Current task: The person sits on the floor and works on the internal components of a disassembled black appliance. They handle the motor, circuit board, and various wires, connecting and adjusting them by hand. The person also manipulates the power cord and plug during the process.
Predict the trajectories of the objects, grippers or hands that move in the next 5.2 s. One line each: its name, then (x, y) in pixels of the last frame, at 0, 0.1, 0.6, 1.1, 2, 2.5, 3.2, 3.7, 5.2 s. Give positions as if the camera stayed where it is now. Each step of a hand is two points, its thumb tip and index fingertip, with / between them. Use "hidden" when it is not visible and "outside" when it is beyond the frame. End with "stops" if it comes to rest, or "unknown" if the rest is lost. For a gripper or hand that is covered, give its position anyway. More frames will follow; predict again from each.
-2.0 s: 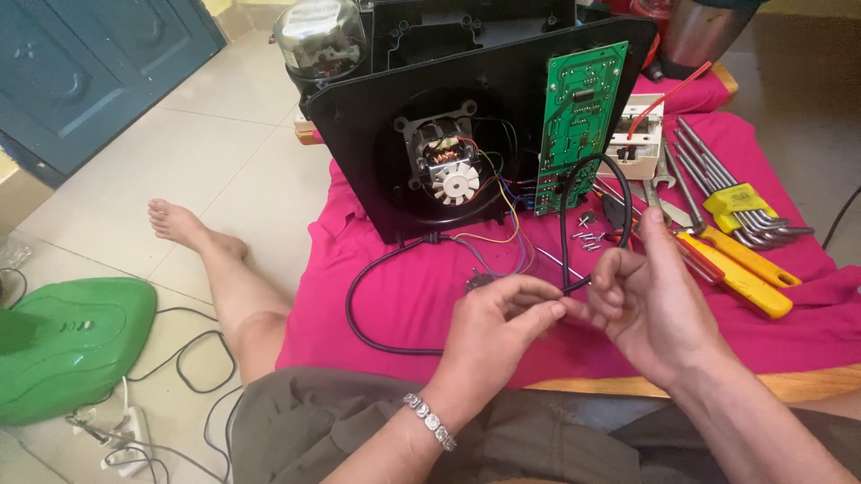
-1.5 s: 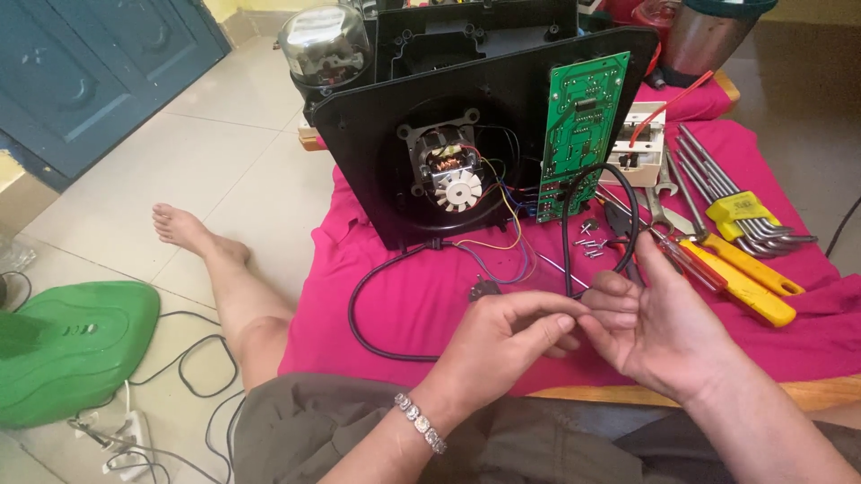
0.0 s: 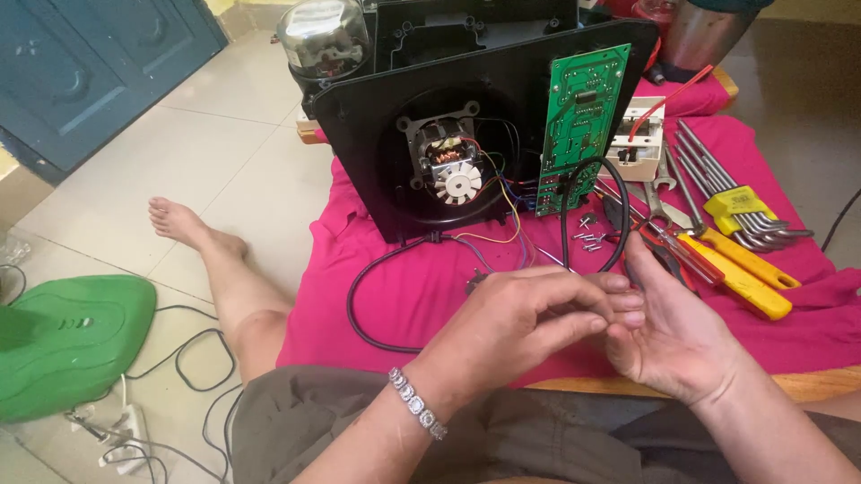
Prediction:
black power cord with plug: (479, 282) (479, 283) (480, 287) (491, 295) stops
left hand: (594, 327)/(602, 315) (594, 327)/(593, 318) (593, 331)/(597, 318) (428, 268)/(445, 270) (456, 294)/(455, 295) (460, 297)/(457, 299) stops
right hand: (637, 232)/(632, 283) (637, 233)/(629, 283) (635, 234)/(629, 285) (577, 273)/(548, 273) (548, 296)/(535, 284) stops

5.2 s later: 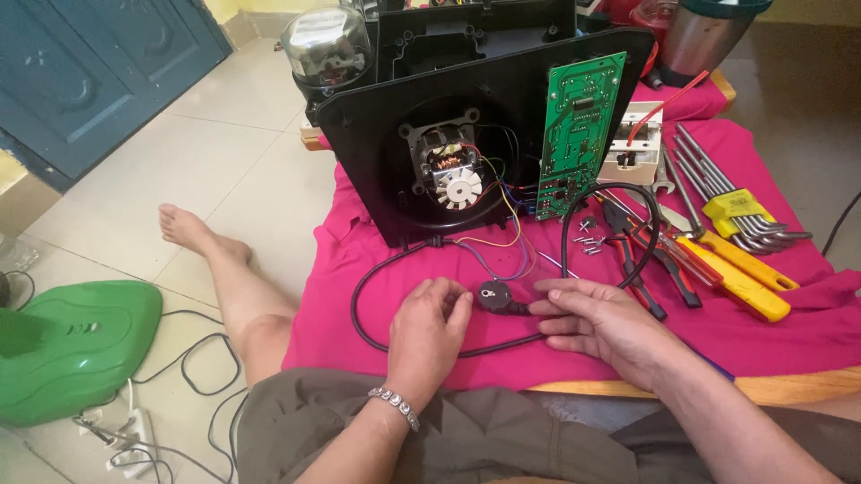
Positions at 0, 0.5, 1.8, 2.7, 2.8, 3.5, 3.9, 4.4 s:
left hand: (467, 299)/(464, 303) (435, 243)/(433, 225) (453, 269)/(449, 238) (427, 277)/(424, 268) stops
right hand: (553, 295)/(539, 286) (539, 276)/(531, 273) (451, 239)/(444, 185) (435, 245)/(434, 196) (443, 252)/(435, 207) (439, 225)/(447, 174) (461, 258)/(452, 216) (479, 211)/(482, 179)

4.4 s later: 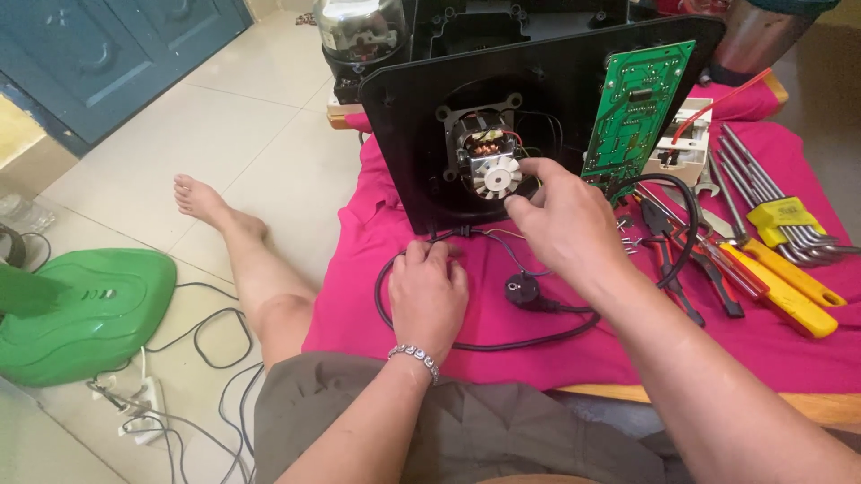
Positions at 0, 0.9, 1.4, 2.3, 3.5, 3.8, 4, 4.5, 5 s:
right hand: (517, 205)/(519, 172) (502, 248)/(492, 211) (521, 215)/(525, 166) (518, 218)/(519, 164) (513, 222)/(526, 163) (522, 217)/(531, 171) (520, 221)/(522, 194) (525, 221)/(530, 169) (506, 227)/(520, 146)

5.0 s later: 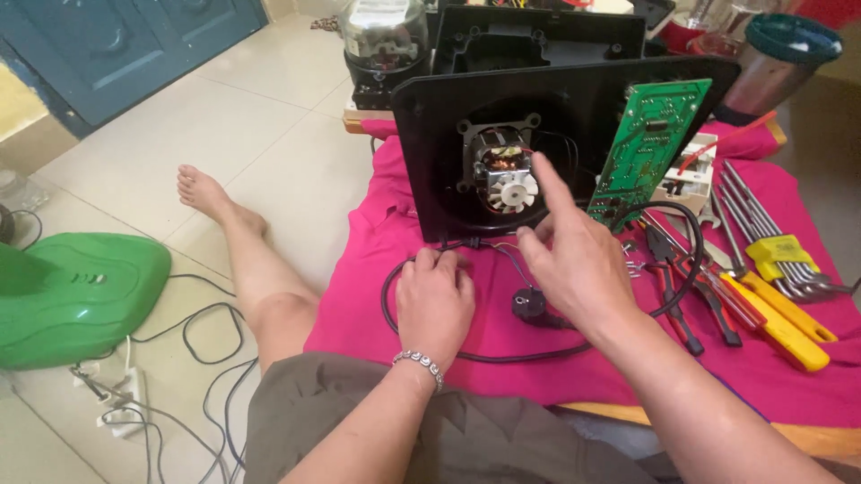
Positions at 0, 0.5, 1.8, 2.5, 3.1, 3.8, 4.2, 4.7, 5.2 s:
left hand: (462, 277)/(463, 271) (460, 275)/(463, 271) (477, 205)/(477, 202) (475, 193)/(473, 190) (474, 188)/(470, 185) (473, 198)/(463, 194) (477, 196)/(462, 185) (494, 165)/(489, 145) (501, 159)/(494, 140)
right hand: (523, 239)/(541, 162) (522, 240)/(536, 201) (553, 270)/(549, 246) (552, 272)/(547, 250) (533, 203)/(538, 182) (538, 196)/(534, 161) (544, 188)/(530, 149) (548, 188)/(537, 144) (547, 186)/(519, 147)

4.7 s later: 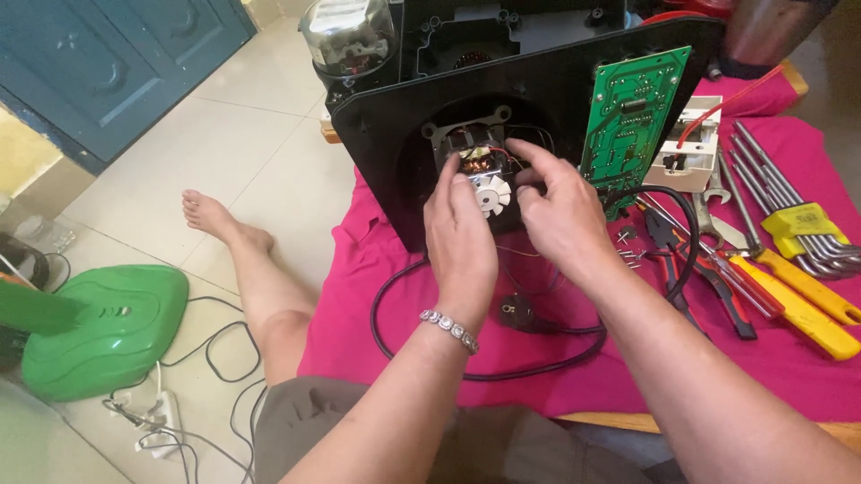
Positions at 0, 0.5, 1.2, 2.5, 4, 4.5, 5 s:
left hand: (459, 178)/(458, 152) (463, 171)/(462, 147) (466, 195)/(448, 185) (428, 195)/(459, 198) (436, 200)/(470, 203) (434, 200)/(468, 206) (522, 270)/(516, 252)
right hand: (528, 191)/(512, 144) (526, 189)/(493, 150) (544, 207)/(528, 172) (508, 213)/(507, 185) (538, 194)/(539, 146) (545, 239)/(536, 213) (652, 231)/(661, 211)

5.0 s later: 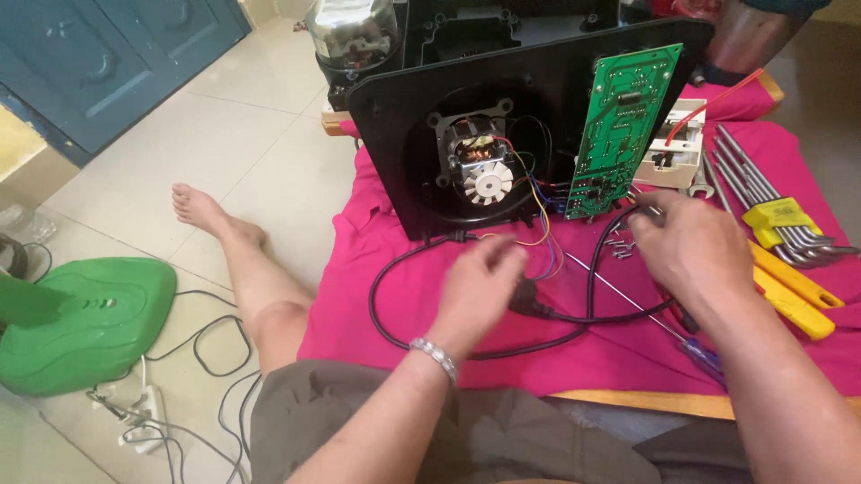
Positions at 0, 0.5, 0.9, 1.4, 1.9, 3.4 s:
black power cord with plug: (529, 298) (541, 317) (540, 317) (540, 316) (544, 316) (536, 321)
left hand: (518, 257)/(511, 242) (571, 317)/(546, 318) (540, 285)/(521, 278) (481, 272)/(461, 225) (522, 290)/(505, 288) (534, 266)/(533, 257)
right hand: (639, 221)/(647, 203) (603, 253)/(607, 246) (617, 273)/(629, 267) (605, 260)/(605, 253) (586, 257)/(582, 251) (682, 242)/(688, 219)

